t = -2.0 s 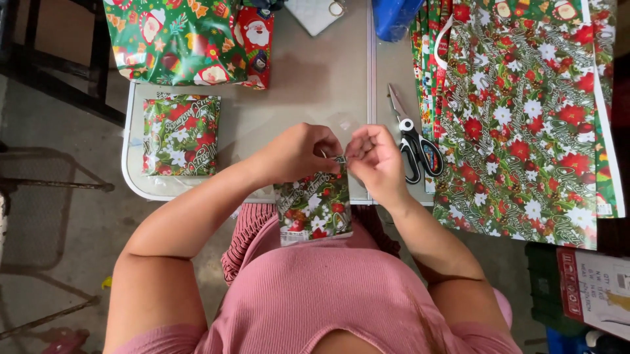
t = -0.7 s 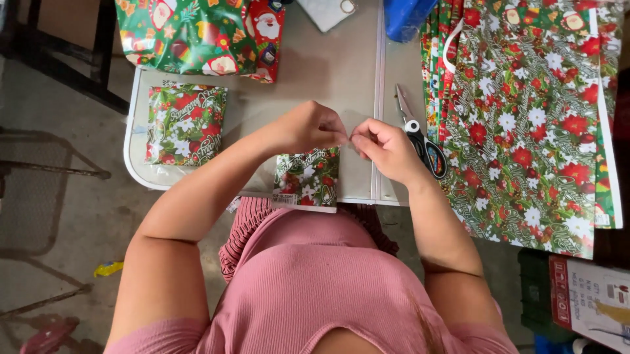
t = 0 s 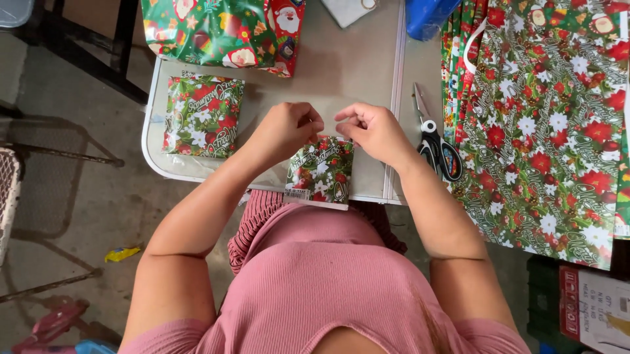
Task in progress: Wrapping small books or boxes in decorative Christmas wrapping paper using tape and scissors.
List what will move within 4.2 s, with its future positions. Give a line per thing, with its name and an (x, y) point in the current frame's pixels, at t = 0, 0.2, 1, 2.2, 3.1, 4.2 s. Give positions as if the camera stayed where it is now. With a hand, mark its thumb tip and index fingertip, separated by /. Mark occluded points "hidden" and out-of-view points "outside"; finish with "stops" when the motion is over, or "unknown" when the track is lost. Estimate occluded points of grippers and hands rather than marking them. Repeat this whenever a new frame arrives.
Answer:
small gift wrapped in poinsettia paper: (321, 171) (321, 171) (339, 164) (371, 140) (200, 133) (199, 118)
left hand: (320, 127)/(320, 130) (316, 125)/(319, 122) (307, 130)/(315, 125) (368, 171)/(328, 104) (198, 141)/(149, 138) (227, 140)/(167, 113)
right hand: (340, 127)/(336, 118) (342, 130)/(341, 124) (375, 136)/(389, 111) (399, 137)/(431, 116) outside/(473, 2) outside

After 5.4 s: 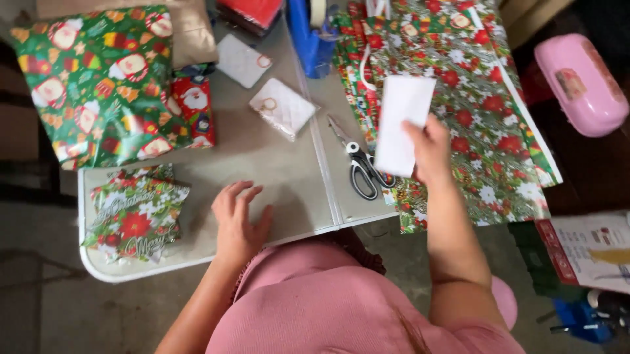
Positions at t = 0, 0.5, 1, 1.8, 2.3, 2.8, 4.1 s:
small sheet of poinsettia wrapping paper with white back: (405, 125) (284, 175) (263, 183) (280, 179) (285, 181) (286, 180) (283, 175)
left hand: (268, 206)/(260, 187) (300, 221)/(308, 210) (259, 229)/(259, 228) (258, 206)/(236, 181) (270, 206)/(252, 179) (267, 211)/(233, 179) (261, 222)/(271, 215)
right hand: (401, 123)/(403, 121) (327, 186)/(337, 174) (322, 241)/(312, 197) (319, 190)/(322, 169) (301, 217)/(295, 205) (302, 217)/(298, 207) (302, 212)/(302, 204)

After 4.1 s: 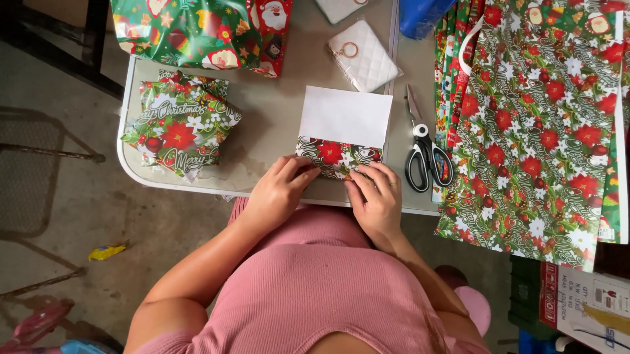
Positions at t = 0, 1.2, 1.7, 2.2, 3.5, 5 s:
small sheet of poinsettia wrapping paper with white back: (344, 136) (344, 138) (344, 138) (348, 131) (340, 147) (337, 150)
left hand: (305, 177)/(316, 173) (303, 181)/(313, 180) (303, 182)/(312, 180) (330, 172)/(330, 150) (333, 117)/(334, 114) (310, 144)/(309, 142)
right hand: (347, 180)/(351, 172) (366, 164)/(370, 144) (364, 165)/(363, 142) (331, 162)/(339, 150) (350, 171)/(355, 157) (353, 160)/(354, 145)

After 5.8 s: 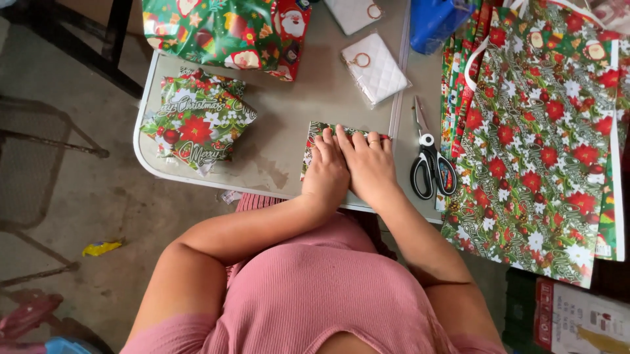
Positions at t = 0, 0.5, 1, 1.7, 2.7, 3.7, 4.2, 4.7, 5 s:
strip of clear tape: hidden hidden hidden hidden (464, 3) (458, 20) (454, 22) (397, 55) (408, 241)
left hand: (339, 163)/(334, 139) (334, 156)/(333, 129) (322, 159)/(335, 131) (325, 155)/(335, 128) (324, 154)/(335, 128) (323, 158)/(335, 131) (323, 159)/(335, 131) (322, 160)/(334, 132) (317, 163)/(333, 135)
right hand: (355, 166)/(340, 129) (356, 165)/(346, 128) (388, 169)/(394, 136) outside (485, 14)/(484, 8) (458, 27)/(456, 40) (452, 30)/(448, 40) (404, 55)/(403, 59) (411, 252)/(412, 251)

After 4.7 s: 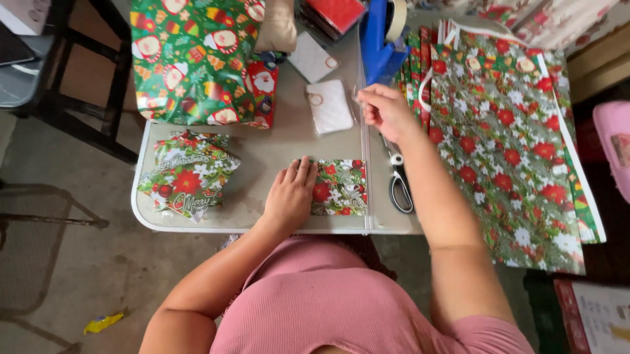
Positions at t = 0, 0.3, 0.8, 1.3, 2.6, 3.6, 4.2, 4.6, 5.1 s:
strip of clear tape: (354, 94) (397, 254) hidden hidden hidden hidden hidden hidden hidden
strip of clear tape: hidden hidden hidden hidden hidden (401, 38) (390, 87) (384, 85) (375, 83)
right hand: (360, 94)/(360, 97) (401, 264)/(402, 263) (408, 238)/(410, 210) (413, 249)/(407, 256) (385, 270)/(380, 259) (404, 31)/(402, 38) (386, 109)/(385, 116) (372, 106)/(372, 113) (364, 105)/(361, 113)

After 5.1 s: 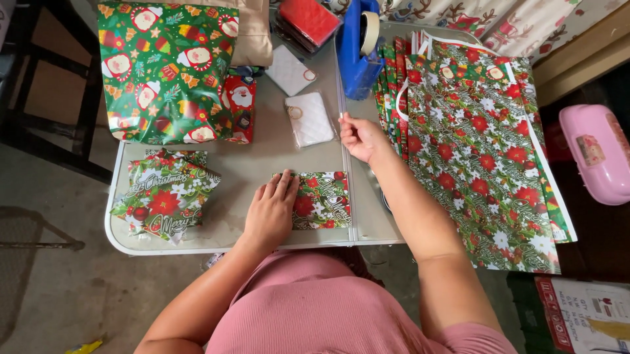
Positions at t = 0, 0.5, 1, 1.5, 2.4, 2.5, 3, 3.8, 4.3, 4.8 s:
strip of clear tape: (354, 90) (388, 95) (328, 135) (306, 190) (302, 185) (299, 184) (306, 186) (308, 192) stops
left hand: (285, 205)/(296, 179) (285, 207)/(296, 180) (286, 206)/(297, 180) (287, 200)/(297, 182) (282, 180)/(274, 186) (275, 178)/(270, 186) (289, 189)/(277, 192) (294, 193)/(282, 198) stops
right hand: (344, 112)/(341, 120) (391, 121)/(389, 127) (334, 132)/(333, 139) (324, 201)/(329, 203) (320, 186)/(330, 193) (320, 187)/(330, 194) (320, 184)/(332, 191) (323, 194)/(337, 195) (326, 193)/(349, 193) (331, 193)/(322, 202)

